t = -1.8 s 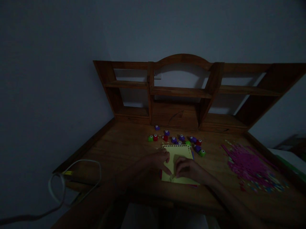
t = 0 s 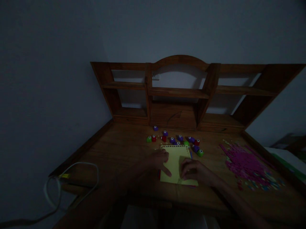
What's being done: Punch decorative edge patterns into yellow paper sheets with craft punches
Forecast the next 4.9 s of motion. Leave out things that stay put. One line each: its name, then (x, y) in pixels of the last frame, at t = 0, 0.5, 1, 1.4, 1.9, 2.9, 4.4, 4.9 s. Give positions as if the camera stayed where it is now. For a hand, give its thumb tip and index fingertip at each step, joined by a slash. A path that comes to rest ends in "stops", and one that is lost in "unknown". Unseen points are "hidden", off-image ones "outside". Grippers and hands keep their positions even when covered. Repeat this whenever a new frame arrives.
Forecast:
narrow yellow punched paper strip: (179, 182) (179, 182) (179, 180) (175, 181) (183, 184) (184, 187) hidden (256, 160)
left hand: (169, 178)/(166, 163) (169, 178)/(166, 163) (169, 178)/(165, 163) (169, 179)/(165, 162) (169, 177)/(165, 163) (182, 171)/(177, 165) (190, 175)/(193, 173) (192, 175)/(194, 174)
right hand: (185, 180)/(182, 177) (187, 178)/(185, 178) (187, 175)/(186, 174) (187, 176)/(186, 177) (191, 177)/(190, 175) (193, 175)/(192, 175) unknown

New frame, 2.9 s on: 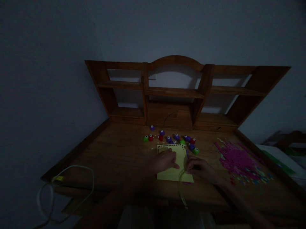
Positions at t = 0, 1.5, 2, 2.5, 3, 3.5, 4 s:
yellow paper sheet with punched edges: (174, 157) (173, 157) (173, 157) (197, 187) (218, 191) (219, 192) (221, 194)
narrow yellow punched paper strip: (180, 184) hidden (246, 155) stops
left hand: (178, 169)/(173, 163) (185, 172)/(188, 171) (188, 173)/(190, 172) (197, 155)/(194, 165) (189, 161)/(193, 169) (189, 164)/(189, 171) (187, 166)/(190, 171)

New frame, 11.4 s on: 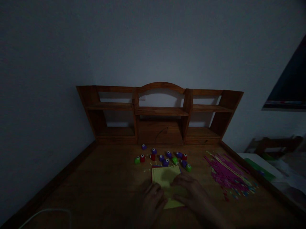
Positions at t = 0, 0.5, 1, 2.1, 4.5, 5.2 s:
left hand: (164, 201)/(166, 199) (164, 203)/(164, 204) (166, 196)/(166, 200) (166, 202)/(163, 191) (173, 197)/(165, 188) (173, 205)/(164, 189)
right hand: (173, 197)/(171, 187) (178, 197)/(178, 201) (177, 195)/(177, 198) (183, 211)/(169, 201) (189, 211)/(177, 200) (199, 212)/(187, 205)

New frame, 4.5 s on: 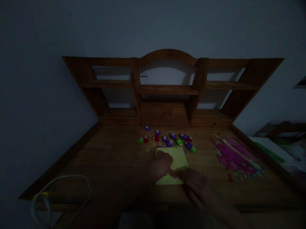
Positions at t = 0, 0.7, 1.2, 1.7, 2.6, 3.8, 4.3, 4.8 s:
left hand: (176, 175)/(169, 166) (176, 181)/(167, 166) (175, 178)/(167, 165) (163, 171)/(161, 164) (165, 200)/(171, 189) (148, 198)/(158, 181) (148, 164)/(151, 159) (157, 164)/(160, 158)
right hand: (191, 189)/(180, 178) (201, 190)/(190, 183) (188, 189)/(177, 176) (188, 187)/(178, 174) (188, 197)/(175, 183) (203, 197)/(191, 182) (185, 169)/(181, 165) (163, 176)/(162, 173)

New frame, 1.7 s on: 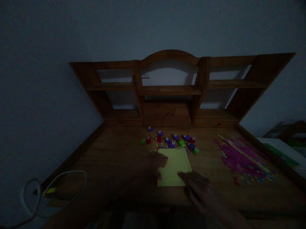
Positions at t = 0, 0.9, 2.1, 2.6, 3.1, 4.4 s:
left hand: (165, 172)/(163, 165) (166, 202)/(173, 191) (150, 199)/(160, 183) (150, 165)/(153, 160) (159, 165)/(162, 159) (161, 170)/(162, 161)
right hand: (190, 189)/(180, 176) (190, 200)/(176, 185) (205, 200)/(193, 185) (186, 171)/(182, 166) (164, 178)/(163, 174) (161, 177)/(164, 175)

